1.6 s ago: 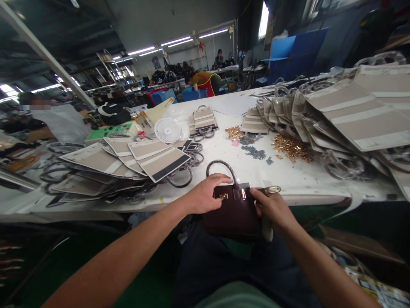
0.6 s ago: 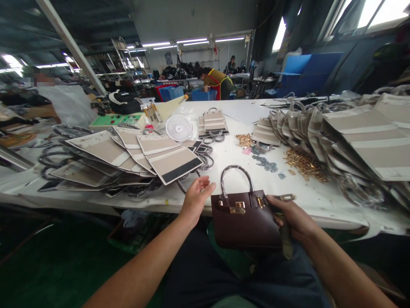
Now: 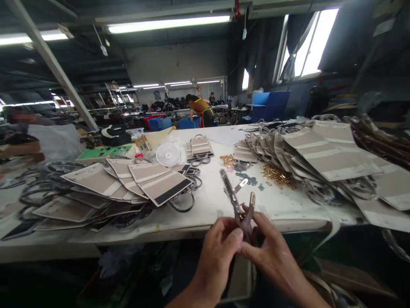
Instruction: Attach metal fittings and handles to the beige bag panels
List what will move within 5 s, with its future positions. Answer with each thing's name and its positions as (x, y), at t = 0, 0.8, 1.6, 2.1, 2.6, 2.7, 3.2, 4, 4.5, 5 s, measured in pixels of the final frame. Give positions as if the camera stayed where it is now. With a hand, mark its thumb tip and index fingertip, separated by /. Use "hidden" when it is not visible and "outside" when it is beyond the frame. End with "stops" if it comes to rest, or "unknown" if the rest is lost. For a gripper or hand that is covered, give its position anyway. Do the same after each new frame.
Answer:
beige and maroon bag panel with handles: (242, 261) (275, 253) (267, 226) (263, 224) (259, 226) (258, 227) (261, 225) (274, 232) (271, 232) (267, 233)
olive-handled hand tool: hidden hidden (241, 199) (236, 208) (221, 205) (223, 206) (233, 208) (237, 214) hidden hidden
left hand: (236, 228)/(239, 225) (231, 243)/(236, 242) (230, 225)/(233, 229) (230, 225)/(233, 231) unknown
right hand: (238, 242)/(241, 215) (239, 214)/(237, 213) (239, 188)/(240, 195) (237, 195)/(243, 207) (212, 203)/(222, 214) (212, 206)/(223, 216) (225, 203)/(234, 215) (234, 213)/(232, 211) (234, 216)/(233, 216) (238, 206)/(236, 207)

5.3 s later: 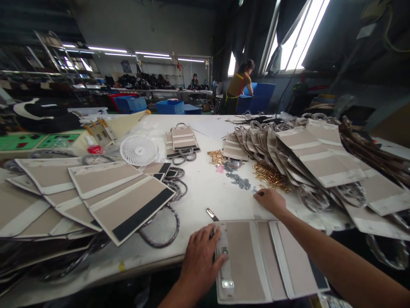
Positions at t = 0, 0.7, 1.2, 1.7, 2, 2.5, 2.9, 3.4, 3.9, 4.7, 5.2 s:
small metal backing plate: hidden (255, 192) (255, 193) (229, 226) (224, 227) (223, 226) (221, 225) (222, 230) (226, 232) stops
left hand: (221, 256)/(221, 230) (225, 258)/(222, 231) (227, 260)/(222, 232) (229, 260)/(223, 232) (229, 260)/(222, 231) (226, 249)/(223, 231) (221, 230)/(220, 223) stops
right hand: (256, 193)/(257, 195) (257, 196)/(260, 197) (259, 197)/(256, 194) (233, 228)/(232, 231) (228, 232)/(227, 235) (227, 230)/(225, 233) (228, 230)/(226, 232) (231, 231)/(227, 232) (231, 235)/(228, 235) (231, 233)/(227, 236) (232, 229)/(231, 226)

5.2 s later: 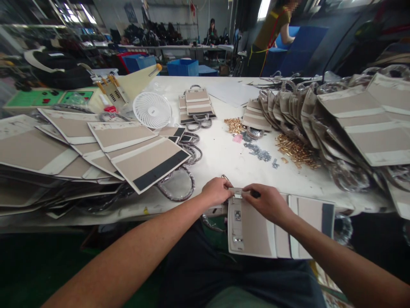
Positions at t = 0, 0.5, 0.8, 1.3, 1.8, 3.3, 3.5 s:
beige and maroon bag panel with handles: (282, 224) (286, 227) (289, 230) (286, 225) (289, 229) (293, 229) (291, 225)
olive-handled hand tool: (254, 193) (255, 190) (252, 190) (258, 189) (261, 179) (246, 185) (244, 183)
right hand: (245, 194)/(244, 191) (269, 170)/(271, 183) (262, 174)/(264, 188) (254, 170)/(258, 186) (251, 163)/(257, 182) (238, 174)/(249, 188) (243, 170)/(252, 185)

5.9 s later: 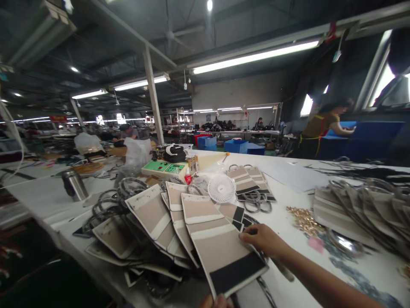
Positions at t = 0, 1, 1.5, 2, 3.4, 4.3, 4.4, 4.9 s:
beige bag panel with handles: (219, 244) hidden hidden hidden outside outside outside outside

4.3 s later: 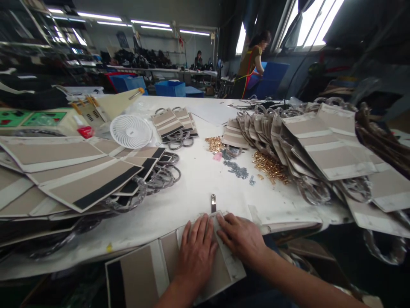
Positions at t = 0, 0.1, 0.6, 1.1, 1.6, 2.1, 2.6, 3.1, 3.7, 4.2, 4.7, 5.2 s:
beige bag panel with handles: (174, 265) (173, 267) (176, 275) (179, 279) (181, 278) (181, 278) (181, 277) (180, 278) (175, 279) (179, 275) stops
square metal backing plate: hidden hidden (251, 184) (224, 244) (222, 249) (223, 251) (223, 251) (226, 259) (223, 254) stops
small metal backing plate: hidden hidden hidden hidden hidden hidden hidden hidden (252, 183) (235, 198) (214, 225) (217, 223)
left hand: (211, 243)/(214, 222) (211, 243)/(214, 223) (211, 248)/(211, 224) (217, 250)/(213, 225) (218, 251)/(213, 226) (218, 252)/(213, 226) (218, 252)/(213, 227) (227, 259)/(214, 227) (223, 254)/(213, 223) (227, 258)/(213, 223) stops
right hand: (221, 233)/(215, 219) (222, 231)/(217, 216) (252, 184)/(252, 182) (230, 243)/(226, 242) (227, 246)/(222, 247) (226, 247)/(224, 248) (227, 246)/(224, 247) (228, 247)/(227, 250) (254, 188)/(253, 185) (238, 199)/(238, 200) (216, 226)/(215, 229) (220, 224)/(219, 224)

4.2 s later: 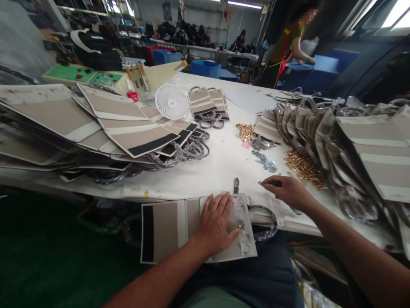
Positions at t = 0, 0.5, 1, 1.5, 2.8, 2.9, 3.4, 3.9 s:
small metal backing plate: (260, 183) (236, 201) (237, 201) stops
right hand: (264, 185)/(262, 187) (238, 202)/(235, 204) (240, 202)/(239, 202) unknown

